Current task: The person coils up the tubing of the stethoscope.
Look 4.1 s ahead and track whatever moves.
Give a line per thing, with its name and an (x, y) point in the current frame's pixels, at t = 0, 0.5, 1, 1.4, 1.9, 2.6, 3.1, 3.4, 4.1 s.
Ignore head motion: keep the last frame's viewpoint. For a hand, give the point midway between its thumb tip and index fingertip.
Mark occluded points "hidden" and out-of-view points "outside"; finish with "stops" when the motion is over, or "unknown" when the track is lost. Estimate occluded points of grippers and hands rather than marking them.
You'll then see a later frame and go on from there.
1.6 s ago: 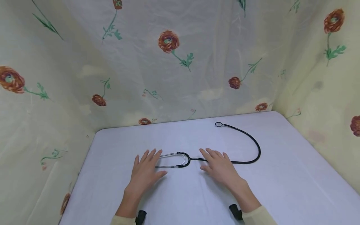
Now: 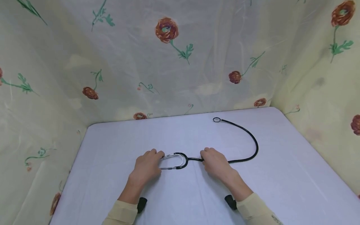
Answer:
black and silver stethoscope: (188, 159) (189, 157) (190, 157) (191, 154) (190, 151) (188, 152) (188, 154) (192, 160) (202, 162)
left hand: (169, 159) (170, 161) (168, 162) (171, 162) (172, 162) (173, 163) (179, 166) (183, 168) (191, 172)
right hand: (209, 158) (212, 156) (212, 156) (214, 154) (212, 152) (208, 159) (198, 161) (193, 156) (193, 147)

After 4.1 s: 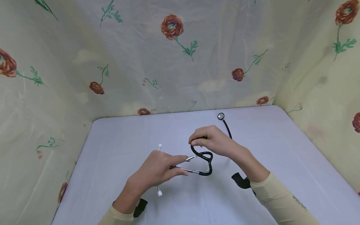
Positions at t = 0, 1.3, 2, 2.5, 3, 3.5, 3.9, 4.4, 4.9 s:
black and silver stethoscope: (205, 156) (188, 131) (187, 136) (192, 154) (201, 153) (199, 147) (188, 133) (174, 127) (178, 136)
left hand: (193, 165) (183, 145) (184, 150) (188, 161) (196, 165) (198, 160) (191, 148) (178, 142) (182, 147)
right hand: (196, 141) (193, 154) (200, 153) (199, 148) (199, 145) (199, 150) (197, 153) (196, 162) (201, 165)

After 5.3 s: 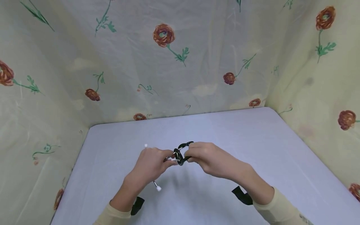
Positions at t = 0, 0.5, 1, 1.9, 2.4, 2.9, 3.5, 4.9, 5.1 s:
black and silver stethoscope: (179, 154) (194, 166) (197, 168) (176, 142) (176, 148) (189, 164) (191, 165) (173, 142) (173, 144)
left hand: (183, 159) (191, 173) (197, 173) (180, 152) (180, 155) (189, 168) (193, 169) (179, 149) (179, 150)
right hand: (193, 158) (197, 150) (198, 148) (194, 160) (198, 162) (198, 157) (200, 148) (196, 158) (197, 157)

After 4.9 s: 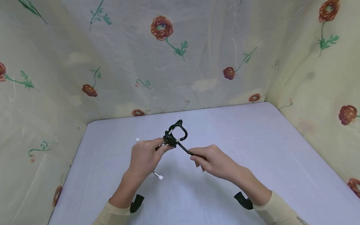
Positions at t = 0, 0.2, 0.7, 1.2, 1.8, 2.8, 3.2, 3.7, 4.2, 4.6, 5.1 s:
black and silver stethoscope: (172, 138) (172, 140) (178, 144) (181, 146) (187, 145) (185, 145) stops
left hand: (178, 145) (178, 147) (183, 150) (185, 153) (191, 152) (189, 152) stops
right hand: (195, 155) (197, 154) (200, 151) (198, 150) (199, 141) (198, 143) stops

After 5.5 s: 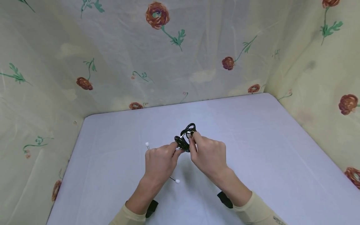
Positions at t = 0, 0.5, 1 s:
black and silver stethoscope: (183, 141) (183, 142) (185, 148)
right hand: (200, 139) (201, 140) (210, 139)

